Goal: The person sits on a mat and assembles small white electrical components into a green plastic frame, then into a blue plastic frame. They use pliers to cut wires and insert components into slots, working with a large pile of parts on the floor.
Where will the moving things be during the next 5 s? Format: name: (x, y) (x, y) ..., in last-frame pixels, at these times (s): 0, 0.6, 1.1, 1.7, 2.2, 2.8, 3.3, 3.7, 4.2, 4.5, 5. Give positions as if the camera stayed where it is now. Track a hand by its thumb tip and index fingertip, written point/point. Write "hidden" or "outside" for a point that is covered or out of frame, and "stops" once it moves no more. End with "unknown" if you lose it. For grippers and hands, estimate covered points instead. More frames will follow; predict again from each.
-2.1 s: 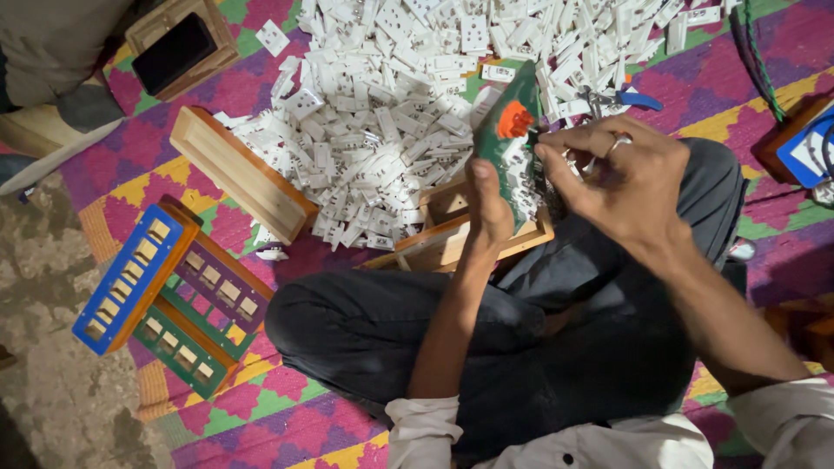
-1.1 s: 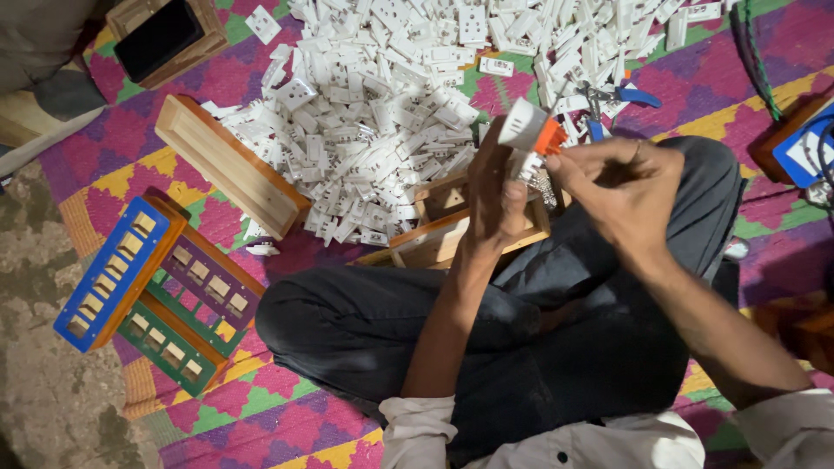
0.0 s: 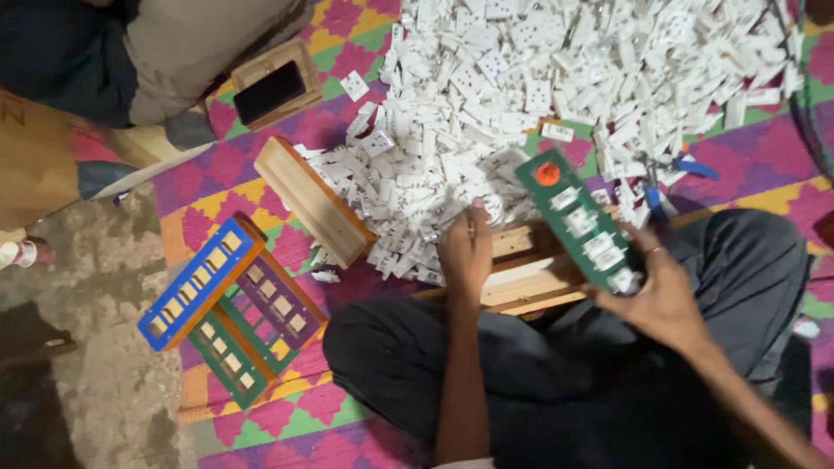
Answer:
green switch plate with orange fitting: (581, 224) (582, 200) (526, 258) (501, 276) (511, 241) (497, 68) (416, 18) hidden hidden hidden hidden
wooden base box for the green plate: (534, 284) (534, 284) (488, 289) (514, 294) (519, 253) (515, 89) (449, 52) hidden hidden hidden hidden
wooden two-compartment screw tray: (547, 248) (547, 248) (547, 248) (547, 248) (547, 248) (547, 248) (547, 248) (547, 248) (547, 248) (526, 242) (530, 254)
left hand: (479, 200)/(486, 220) (368, 206)/(317, 223) (449, 291)/(415, 255) (454, 247)/(448, 243) (425, 186)/(421, 183) (441, 181)/(409, 172) (457, 190)/(415, 170) (456, 196)/(415, 170) (468, 193)/(426, 168) (458, 204)/(443, 183) (372, 210)/(333, 213)
right hand: (584, 289)/(620, 220) (580, 253)/(613, 209) (567, 306)/(555, 231) (532, 309)/(514, 247) (567, 228)/(556, 229) (548, 82)/(549, 95) outside/(463, 11) unknown

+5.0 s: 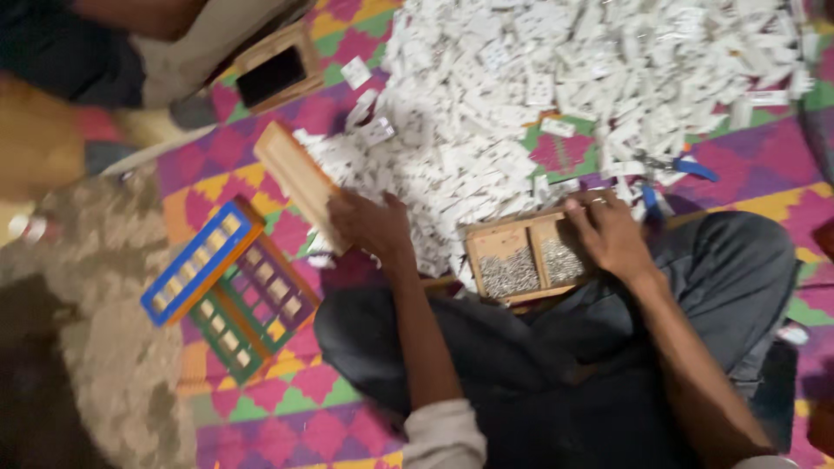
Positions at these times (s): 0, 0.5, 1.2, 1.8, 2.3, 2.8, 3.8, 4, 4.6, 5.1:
blue switch plate: (198, 261) (198, 261) (198, 261) (200, 246) (378, 134) (403, 170) (509, 131) (500, 140) (428, 68) (530, 77)
wooden base box for the blue plate: (211, 271) (211, 271) (211, 271) (212, 255) (395, 147) (414, 178) (368, 198) stops
wooden two-compartment screw tray: (537, 255) (542, 245) (502, 231) stops
white socket module: hidden hidden hidden hidden hidden hidden hidden hidden (495, 123) (493, 160)
left hand: (387, 195)/(348, 194) (432, 191)/(399, 178) (216, 268)/(186, 250) (224, 261)/(192, 226) (395, 163)/(363, 130) (425, 185)/(400, 170) (435, 140)/(426, 140) (394, 142)/(405, 151) (422, 147)/(427, 135) (458, 155)/(487, 138)
right hand: (567, 209)/(568, 203) (575, 207)/(582, 188) (566, 208)/(579, 186) (549, 228)/(553, 197) (540, 232)/(541, 205) (543, 236)/(540, 210) (566, 154)/(570, 155) (595, 106)/(586, 108) (494, 128)/(496, 108) (499, 167)/(503, 143)

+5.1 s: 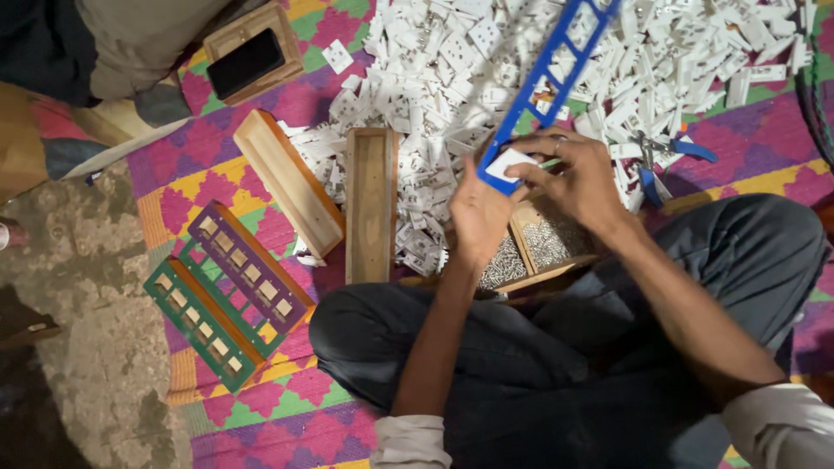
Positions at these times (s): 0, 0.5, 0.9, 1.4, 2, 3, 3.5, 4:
blue switch plate: (554, 72) (547, 116) (459, 98) (509, 91) (524, 70) (497, 98) (533, 102) (513, 104)
white socket module: (509, 165) (498, 166) (489, 166) (520, 182) (525, 178) (512, 171) (525, 184) (520, 181)
left hand: (469, 160)/(500, 139) (508, 192)/(494, 138) (510, 180)/(491, 153) (536, 201)/(520, 167) (541, 196)/(530, 162) (526, 183)/(506, 155) (534, 197)/(527, 166) (529, 195)/(515, 163)
right hand: (517, 174)/(521, 148) (533, 202)/(559, 193) (513, 266)/(507, 262) (556, 187)/(552, 181) (560, 171)/(549, 179) (561, 225)/(561, 216) (551, 190)/(547, 184) (542, 204)/(549, 176)

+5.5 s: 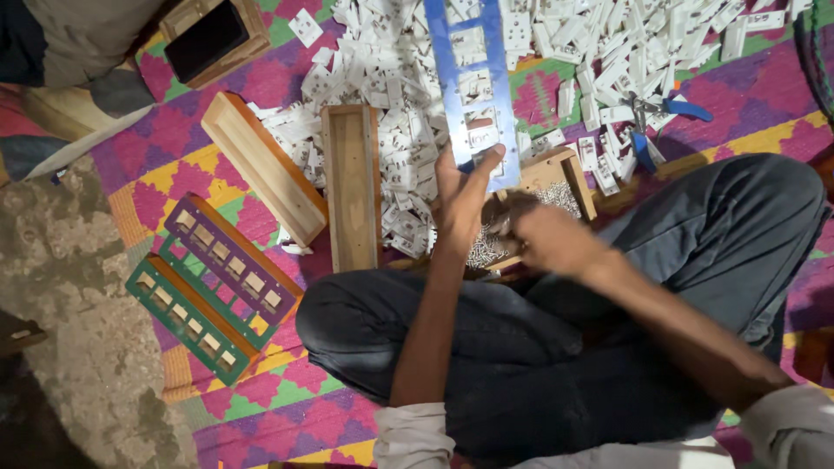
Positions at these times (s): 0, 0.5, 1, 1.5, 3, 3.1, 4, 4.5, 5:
blue switch plate: (469, 65) (491, 73) (519, 72) (496, 74) (505, 83) (506, 80) (449, 74) (506, 82) (509, 88)
white socket module: hidden (501, 177) (511, 182) hidden (511, 181) (512, 179) (518, 179) (522, 180) (515, 186)
white switch module: (481, 138) (495, 143) (512, 149) (495, 143) (506, 149) (506, 147) (475, 145) (512, 147) (510, 151)
white switch module: hidden hidden hidden hidden hidden hidden (568, 99) (565, 131) (510, 136)
left hand: (502, 150)/(489, 126) (510, 159)/(501, 135) (523, 168)/(518, 141) (510, 157)/(502, 132) (518, 161)/(511, 141) (516, 160)/(510, 139) (495, 151)/(476, 132) (533, 159)/(512, 131) (526, 167)/(515, 139)
right hand: (518, 241)/(512, 230) (525, 182)/(522, 180) (541, 154)/(538, 150) (549, 173)/(558, 156) (532, 163)/(541, 152) (531, 168)/(540, 151) (557, 103)/(572, 92) (581, 132)/(568, 131) (572, 140)/(560, 148)

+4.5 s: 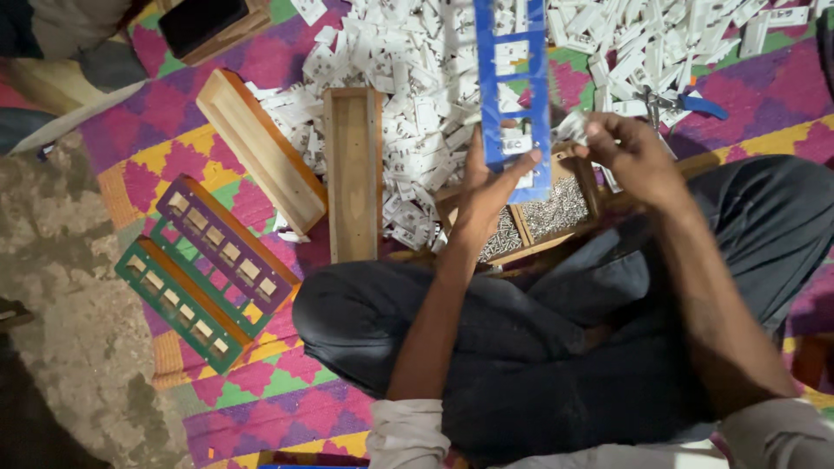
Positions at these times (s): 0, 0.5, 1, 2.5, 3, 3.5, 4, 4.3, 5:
blue switch plate: (512, 76) (515, 81) (488, 76) (502, 84) (530, 87) (530, 89) (507, 86) (510, 83) (450, 106)
white socket module: (524, 177) (517, 183) (503, 173) hidden hidden (523, 193) (513, 191) (514, 189) (495, 182)
white switch module: (516, 143) (513, 148) (495, 139) (507, 152) (518, 161) (520, 160) (509, 158) (510, 155) (481, 155)
white switch module: (569, 128) (514, 131) (492, 121) (506, 135) (521, 145) (523, 144) (509, 139) (510, 138) (471, 142)
left hand: (537, 157)/(516, 126) (529, 164)/(519, 135) (508, 156)/(488, 129) (523, 165)/(507, 135) (528, 175)/(520, 141) (532, 172)/(523, 141) (527, 173)/(519, 146) (529, 173)/(514, 123) (481, 129)/(467, 126)
right hand: (586, 130)/(572, 128) (577, 139)/(564, 146) (513, 232)/(502, 226) (561, 176)/(559, 166) (545, 148)/(542, 140) (547, 148)/(543, 137) (534, 161)/(546, 139) (533, 161)/(542, 134) (512, 30)/(519, 3)

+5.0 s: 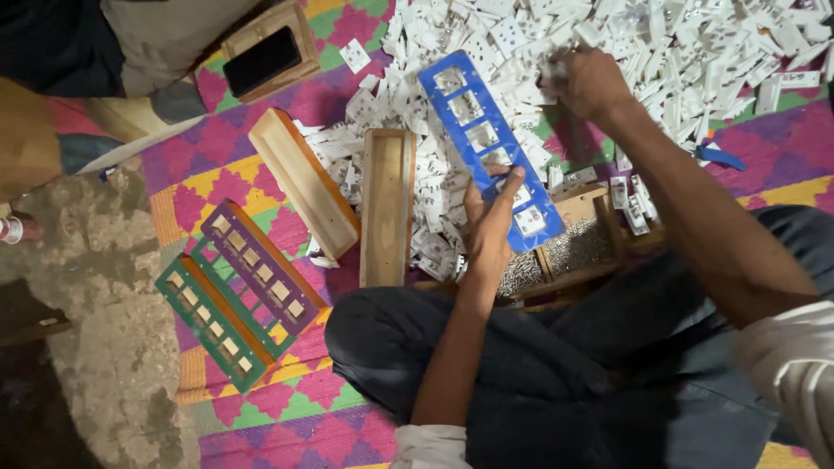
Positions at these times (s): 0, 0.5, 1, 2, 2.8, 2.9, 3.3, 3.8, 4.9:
blue switch plate: (490, 150) (588, 162) (592, 169) (567, 152) (538, 156) (525, 154) (539, 160) (562, 172) (559, 177)
white socket module: (529, 221) (568, 260) (559, 264) (554, 258) (534, 246) (533, 243) (543, 246) (551, 263) (554, 267)
white switch module: (517, 195) (575, 232) (572, 235) (561, 229) (551, 223) (550, 222) (545, 219) (557, 237) (557, 240)
white switch module: (508, 184) (576, 216) (573, 221) hidden hidden hidden hidden hidden (559, 230)
white socket module: (558, 68) (569, 123) (583, 191) (564, 184) (538, 179) (527, 175) (541, 178) (560, 196) (560, 196)
left hand: (518, 172)/(505, 168) (588, 211)/(582, 189) (588, 217)/(563, 165) (575, 207)/(562, 172) (553, 197)/(537, 166) (542, 192)/(524, 165) (553, 197)/(542, 175) (569, 216)/(562, 190) (573, 219)/(569, 205)
right hand: (550, 85)/(556, 62) (633, 177)/(613, 179) (605, 208)/(609, 164) (591, 212)/(593, 209) (604, 225)/(595, 219) (577, 261)/(586, 247) (578, 255)/(577, 244) (587, 200)/(583, 192) (581, 205)/(593, 198)

